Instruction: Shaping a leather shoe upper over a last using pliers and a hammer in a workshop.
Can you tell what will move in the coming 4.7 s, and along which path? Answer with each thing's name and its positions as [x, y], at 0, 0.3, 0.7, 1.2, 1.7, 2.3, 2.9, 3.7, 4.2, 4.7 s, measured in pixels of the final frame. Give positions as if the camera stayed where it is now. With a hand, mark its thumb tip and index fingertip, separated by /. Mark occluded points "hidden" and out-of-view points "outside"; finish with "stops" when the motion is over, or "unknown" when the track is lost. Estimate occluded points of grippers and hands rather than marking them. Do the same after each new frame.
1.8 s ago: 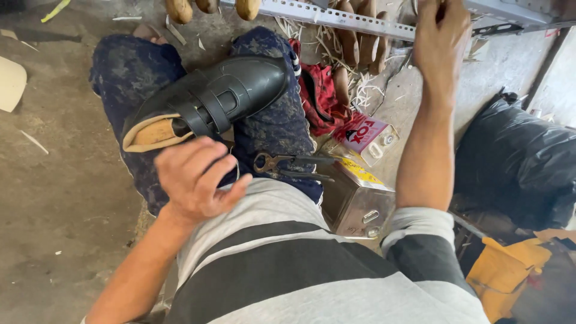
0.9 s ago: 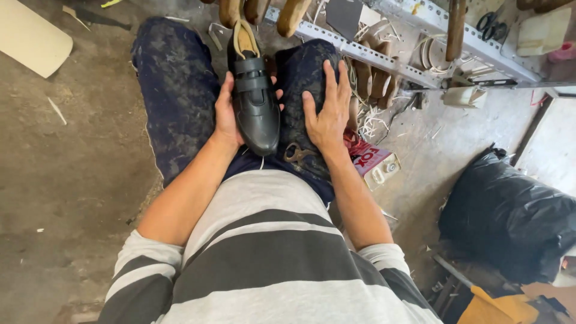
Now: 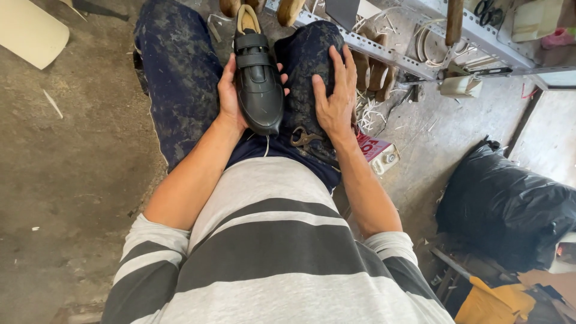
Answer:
black leather strap shoe on a last: [257, 76] [268, 84] [289, 65] [287, 53] [295, 51] [287, 58] [292, 63] [285, 69] [273, 83] [259, 75]
cobbler's hammer with wooden handle: [455, 16] [455, 16] [455, 16] [455, 16] [455, 16] [455, 16] [455, 16] [455, 16] [455, 16] [450, 2]
dark metal pincer pliers: [311, 142] [323, 150] [337, 130] [338, 94] [341, 72] [369, 95] [340, 95] [321, 101] [314, 125] [318, 147]
left hand: [232, 56]/[272, 60] [234, 94]/[296, 116] [304, 65]/[301, 22] [312, 53]/[295, 36] [310, 58]/[307, 41] [310, 63]/[300, 42] [314, 76]/[316, 45] [307, 66]/[307, 53] [321, 79]/[314, 65] [318, 72]/[305, 63]
right hand: [318, 76]/[333, 49] [318, 153]/[325, 141] [330, 144]/[314, 141] [340, 109]/[329, 116] [354, 85]/[351, 98] [385, 103]/[359, 97] [344, 105]/[335, 95] [324, 117]/[327, 115] [311, 137]/[316, 145] outside

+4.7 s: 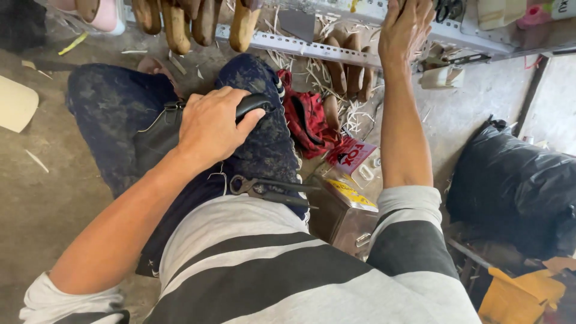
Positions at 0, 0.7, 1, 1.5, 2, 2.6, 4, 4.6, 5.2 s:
black leather strap shoe on a last: [200, 126] [213, 120] [211, 120] [211, 129] [211, 127] [207, 140] [207, 143] [211, 141] [215, 135]
cobbler's hammer with wooden handle: [402, 5] [387, 133] [306, 111] [295, 119] [286, 122] [338, 122] [319, 134] [335, 121] [349, 124]
left hand: [260, 112]/[249, 102] [260, 125]/[228, 84] [257, 131]/[233, 83] [259, 134]/[234, 89] [259, 132]/[233, 89] [274, 137]/[250, 112] [277, 130]/[249, 115] [280, 138]/[254, 116] [211, 164]/[187, 141]
right hand: outside [369, 146]/[375, 124] [292, 115]/[292, 111] [277, 120]/[284, 114] [270, 123]/[284, 119] [328, 125]/[327, 116] [307, 137]/[312, 142] [323, 124]/[318, 136] [337, 125]/[332, 136]

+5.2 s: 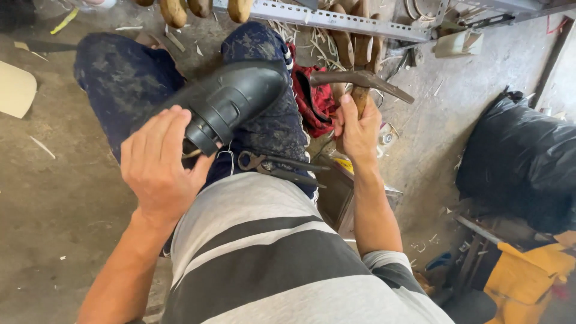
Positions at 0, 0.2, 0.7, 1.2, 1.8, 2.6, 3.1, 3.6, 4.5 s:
black leather strap shoe on a last: [216, 106] [210, 91] [206, 89] [205, 90] [207, 95] [189, 87] [198, 92] [201, 102] [144, 87]
cobbler's hammer with wooden handle: [360, 90] [349, 83] [336, 59] [307, 69] [301, 38] outside outside stops
dark metal pincer pliers: [277, 168] [277, 168] [277, 168] [277, 168] [277, 168] [277, 168] [274, 162] [316, 165] [231, 139]
left hand: [214, 138]/[187, 114] [221, 121]/[176, 94] [216, 118]/[175, 92] [220, 119]/[178, 94] [221, 125]/[187, 102] [198, 120]/[193, 100] [162, 81]/[207, 68] [167, 88]/[214, 81] [155, 138]/[141, 72]
right hand: [346, 94]/[340, 107] [335, 89]/[332, 114] [319, 67]/[320, 82] [298, 81]/[304, 84] [284, 58]/[301, 80] outside [290, 159]/[299, 151] [328, 169]/[315, 165] [231, 153]/[239, 158]

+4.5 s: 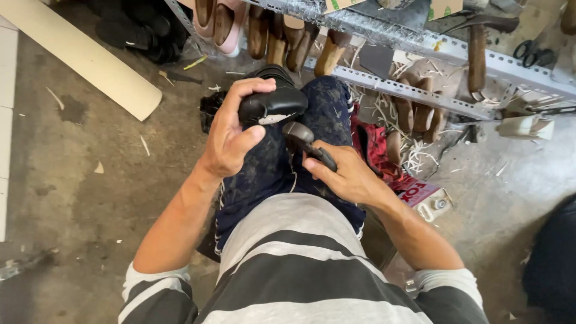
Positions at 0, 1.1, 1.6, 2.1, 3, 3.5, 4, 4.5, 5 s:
black leather strap shoe on a last: [272, 97] [281, 95] [301, 113] [280, 102] [279, 100] [287, 107] [279, 101] [284, 97] [283, 85]
dark metal pincer pliers: [311, 148] [320, 137] [354, 156] [341, 170] [304, 170] [318, 171] [297, 152] [302, 150] [298, 138]
left hand: [269, 130]/[271, 89] [269, 119]/[276, 96] [307, 148]/[314, 121] [262, 119]/[272, 89] [287, 122]/[272, 93] [305, 133]/[288, 114] [285, 123]/[276, 108] [295, 121]/[281, 103] [294, 106]/[276, 87]
right hand: [306, 161]/[309, 169] [328, 155]/[323, 154] [402, 160]/[372, 132] [349, 193]/[337, 171] [302, 187]/[284, 179] [322, 193]/[293, 185] [297, 170]/[294, 155] [304, 173]/[298, 158] [293, 151]/[292, 149]

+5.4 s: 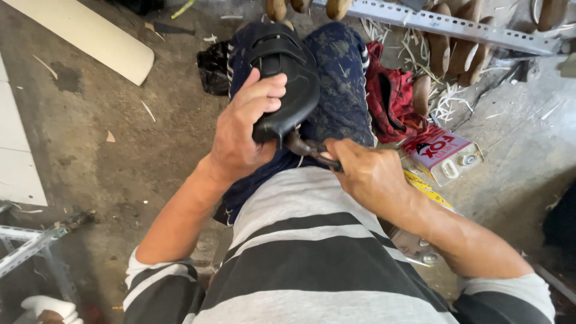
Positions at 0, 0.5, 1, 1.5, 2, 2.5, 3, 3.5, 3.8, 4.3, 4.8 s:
black leather strap shoe on a last: [286, 83] [281, 90] [276, 74] [270, 67] [282, 85] [259, 77] [263, 69] [263, 86] [263, 85] [297, 106] [300, 109]
cobbler's hammer with wooden handle: [553, 14] [553, 14] [553, 14] [553, 14] [553, 14] [553, 14] [553, 14] [553, 14] [553, 14] outside [273, 54]
dark metal pincer pliers: [313, 151] [309, 146] [287, 128] [283, 109] [299, 150] [275, 130] [275, 125] [282, 144] [337, 174] stops
left hand: [289, 114]/[277, 101] [275, 131]/[270, 101] [242, 99]/[241, 67] [234, 88]/[236, 58] [267, 131]/[262, 101] [228, 94]/[225, 66] [236, 96]/[229, 67] [257, 125]/[247, 99] [249, 101]/[210, 61] [271, 97]/[257, 71] [286, 104]/[267, 68]
right hand: [331, 158]/[329, 153] [322, 147]/[327, 140] [296, 140]/[279, 116] [304, 121]/[298, 109] [308, 152]/[307, 150] [286, 143]/[276, 122] [289, 141]/[285, 127] [279, 150]/[283, 148] [416, 130]/[418, 103] outside [322, 83]/[322, 84]

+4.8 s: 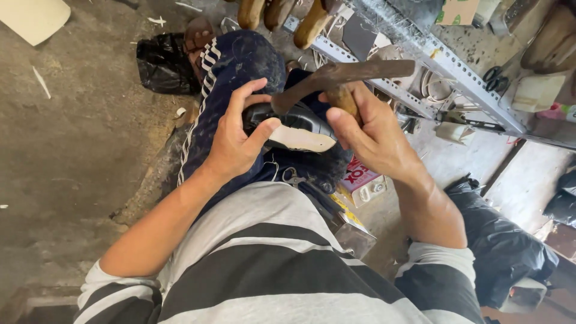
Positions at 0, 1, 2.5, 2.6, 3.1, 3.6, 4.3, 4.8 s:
black leather strap shoe on a last: [290, 128] [288, 122] [285, 121] [285, 116] [280, 119] [283, 129] [297, 158] [290, 164]
cobbler's hammer with wooden handle: [340, 86] [307, 167] [317, 199] [299, 172] [327, 160] [388, 175] hidden outside
left hand: [278, 120]/[263, 79] [271, 113]/[255, 76] [274, 120]/[256, 87] [277, 117]/[257, 83] [273, 120]/[255, 86] [278, 131]/[262, 93] [228, 178]/[273, 153] [220, 172]/[270, 160]
right hand: [330, 112]/[325, 111] [285, 138]/[295, 127] [300, 156]/[306, 151] [283, 136]/[294, 134] [306, 140]/[314, 136] [336, 134]/[327, 134] [360, 213]/[343, 216] [340, 204]/[341, 209]

